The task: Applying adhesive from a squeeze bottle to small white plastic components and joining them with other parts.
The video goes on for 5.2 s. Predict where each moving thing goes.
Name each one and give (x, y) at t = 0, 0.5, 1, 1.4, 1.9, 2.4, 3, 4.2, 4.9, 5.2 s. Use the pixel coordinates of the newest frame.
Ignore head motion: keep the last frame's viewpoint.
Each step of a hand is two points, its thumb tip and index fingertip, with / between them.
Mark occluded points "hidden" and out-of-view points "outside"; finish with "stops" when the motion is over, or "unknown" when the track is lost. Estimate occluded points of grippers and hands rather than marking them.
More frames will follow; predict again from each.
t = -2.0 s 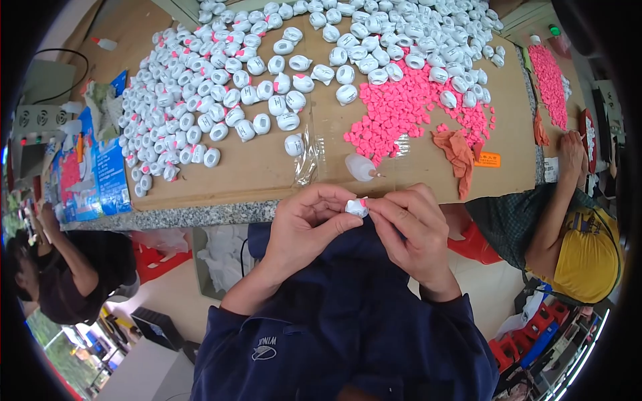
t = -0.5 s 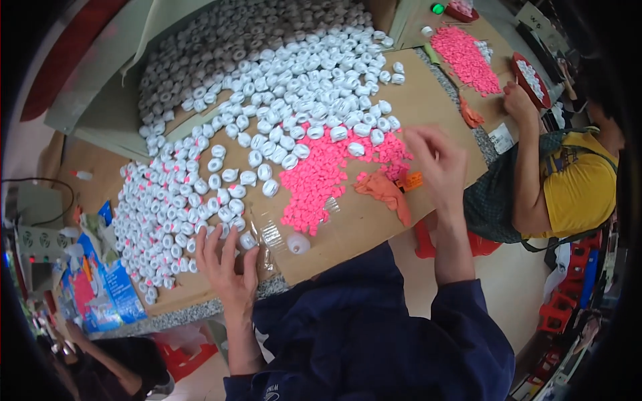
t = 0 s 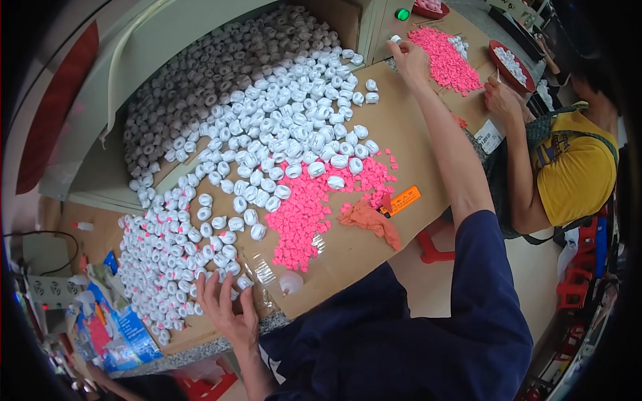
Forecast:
translucent glue squeeze bottle: (291, 283) (291, 283) (291, 283) (306, 283) (331, 290) (327, 297) (329, 294) (279, 281) stops
white plastic component: (236, 224) (236, 224) (236, 224) (239, 223) (268, 297) (276, 294) (274, 293) (290, 307) (296, 307) (299, 310)
small pink plastic piece: hidden hidden hidden hidden hidden hidden hidden (308, 265) (302, 300) (306, 303)
left hand: (244, 289)/(230, 276) (252, 290)/(236, 275) (250, 278)/(227, 262) (241, 232)/(237, 214) (272, 304)/(264, 282) (280, 303)/(272, 281) (279, 301)/(272, 281) (292, 316)/(285, 297) (303, 315)/(293, 298) (306, 318)/(298, 302)
right hand: (389, 44)/(400, 46) (394, 70)/(405, 59) (310, 294)/(303, 261) (306, 289)/(302, 268) (340, 301)/(339, 264) (330, 304)/(326, 277) (332, 301)/(328, 274) (319, 264)/(317, 260) (317, 299)/(308, 297) (320, 304)/(312, 299)

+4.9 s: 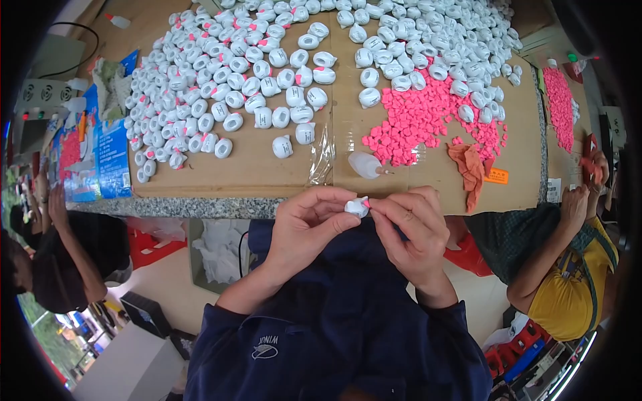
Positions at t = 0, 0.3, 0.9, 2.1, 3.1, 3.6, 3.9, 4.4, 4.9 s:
translucent glue squeeze bottle: (365, 164) (365, 164) (365, 164) (365, 164) (365, 164) (365, 164) (418, 189) (418, 218) (411, 217)
white plastic component: (356, 208) (357, 213) (358, 223) hidden hidden hidden hidden hidden hidden
white plastic component: (369, 97) (369, 97) (369, 97) (369, 97) (369, 97) (360, 121) (353, 139) (339, 178) (341, 178)
small pink plastic piece: (365, 203) (365, 209) (366, 224) hidden hidden hidden hidden hidden hidden
left hand: (353, 221)/(352, 195) (354, 226)/(356, 202) (360, 236)/(364, 211) outside outside (360, 111)/(385, 99) (343, 142)/(359, 125) (330, 184)/(339, 161) (333, 184)/(341, 163)
right hand: (379, 211)/(379, 203) (379, 218)/(380, 208) (371, 226)/(374, 213) (374, 196)/(388, 191) (396, 188)/(403, 177) (356, 184)/(375, 154) (401, 195)/(417, 165) (398, 224)/(411, 194) (400, 221)/(404, 193)

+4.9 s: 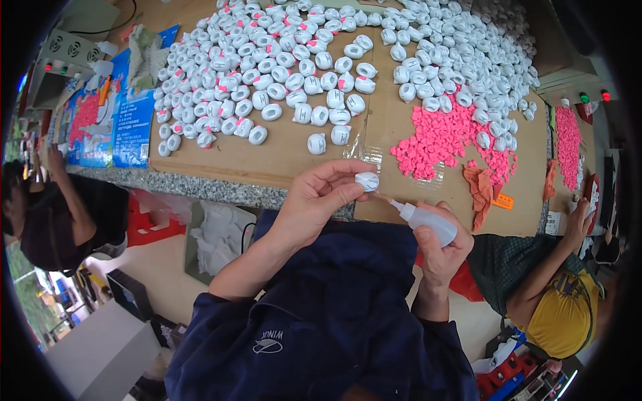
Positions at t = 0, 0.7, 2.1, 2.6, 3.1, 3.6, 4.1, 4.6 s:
translucent glue squeeze bottle: (430, 225) (435, 223) (392, 179) (392, 179) (392, 179) (392, 179) (394, 180) (456, 206)
white plastic component: (367, 181) (367, 181) (364, 215) (375, 215) (378, 223) (369, 207) hidden hidden
white plastic component: (406, 92) (406, 92) (406, 92) (406, 92) (406, 92) (406, 92) (406, 92) (410, 124)
small pink plastic piece: hidden hidden hidden (398, 224) (392, 225) (380, 208) hidden hidden
left hand: (359, 186)/(368, 168) (359, 187)/(366, 165) (363, 221)/(370, 201) (372, 223)/(377, 201) (375, 231)/(384, 212) (367, 217)/(375, 201) (376, 100)/(377, 77) (398, 135)/(399, 113)
right hand: (417, 228)/(422, 204) (421, 226)/(423, 204) (437, 183)/(439, 175) (406, 225)/(414, 212) (395, 222)/(402, 219) (388, 217)/(397, 212) (380, 193)/(400, 175) (430, 216)/(452, 193)

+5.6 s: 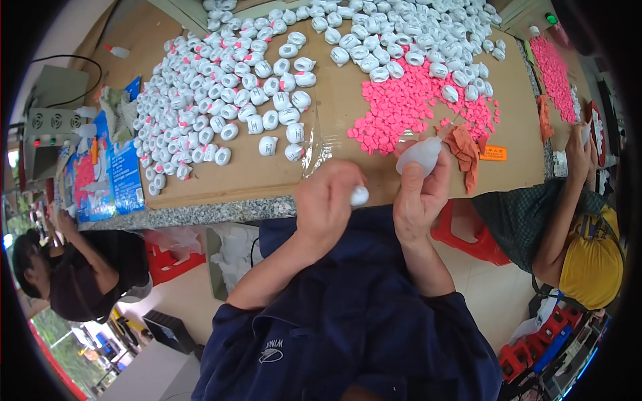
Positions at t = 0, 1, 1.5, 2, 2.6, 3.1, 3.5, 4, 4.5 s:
translucent glue squeeze bottle: (420, 157) (424, 192) (414, 192) (413, 193) (415, 192) (416, 188) (417, 192) (417, 193) (402, 175)
white plastic component: (358, 195) (331, 167) (335, 163) (335, 162) (337, 164) (337, 164) (335, 164) (333, 163) (327, 181)
left hand: (377, 185)/(363, 177) (351, 188)/(345, 144) (329, 171)/(336, 146) (331, 172)/(336, 146) (332, 173)/(336, 146) (330, 174)/(336, 148) (329, 173)/(335, 147) (331, 173)/(335, 146) (324, 194)/(327, 167)
right hand: (411, 167)/(426, 138) (404, 204)/(421, 169) (398, 203)/(405, 173) (398, 200)/(403, 175) (399, 198)/(404, 173) (401, 195)/(406, 169) (400, 199)/(406, 171) (400, 197)/(406, 174) (389, 182)/(401, 152)

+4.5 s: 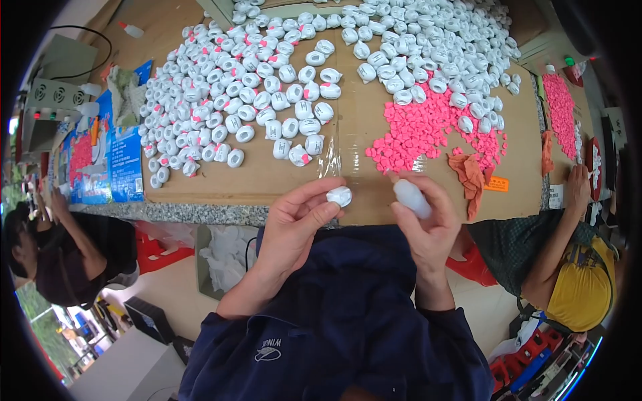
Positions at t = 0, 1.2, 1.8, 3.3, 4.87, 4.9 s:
translucent glue squeeze bottle: (411, 197) (372, 179) (372, 179) (410, 201) (426, 210) (423, 208)
white plastic component: (339, 196) (361, 215) (364, 223) hidden (328, 94) (328, 94)
white plastic component: (330, 75) (330, 75) (330, 75) (339, 95) (341, 199) (340, 202)
small pink plastic piece: hidden (384, 217) (373, 220) hidden (323, 90) (323, 90)
left hand: (334, 208)/(339, 181) (356, 227)/(360, 202) (359, 235)/(361, 210) (334, 109)/(349, 89) (342, 214)/(344, 187) (342, 217)/(344, 190)
right hand: (397, 202)/(412, 175) (387, 223)/(386, 212) (382, 229)/(383, 218) (399, 216)/(420, 181) (404, 223)/(417, 194) (406, 217)/(423, 188)

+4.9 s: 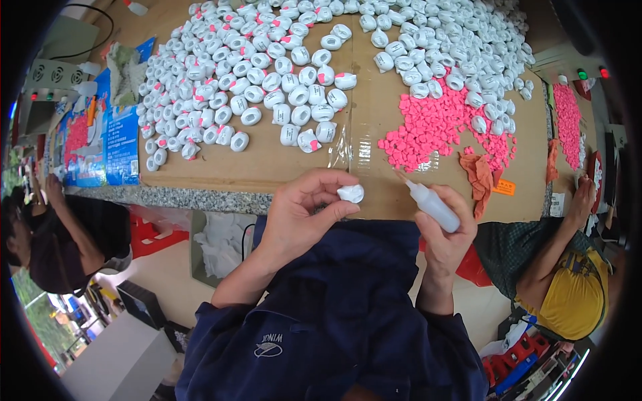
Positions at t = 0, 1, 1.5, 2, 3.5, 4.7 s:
translucent glue squeeze bottle: (434, 207) (389, 179) (389, 179) (389, 179) (389, 179) (428, 221)
white plastic component: (350, 193) (364, 209) (373, 210) (375, 216) (338, 162) (340, 140)
white plastic component: (331, 42) (331, 42) (331, 42) (331, 42) (331, 42) (350, 178)
small pink plastic piece: hidden hidden hidden hidden (340, 168) (349, 140)
left hand: (350, 209)/(354, 181) (360, 221)/(363, 195) (369, 225)/(371, 197) (370, 226)/(374, 209) (337, 176)/(340, 156) (350, 194)/(349, 158)
right hand: (416, 214)/(434, 185) (414, 171)/(419, 165) (406, 212)/(409, 201) (396, 220)/(396, 208) (394, 210)/(418, 193) (405, 231)/(420, 200)

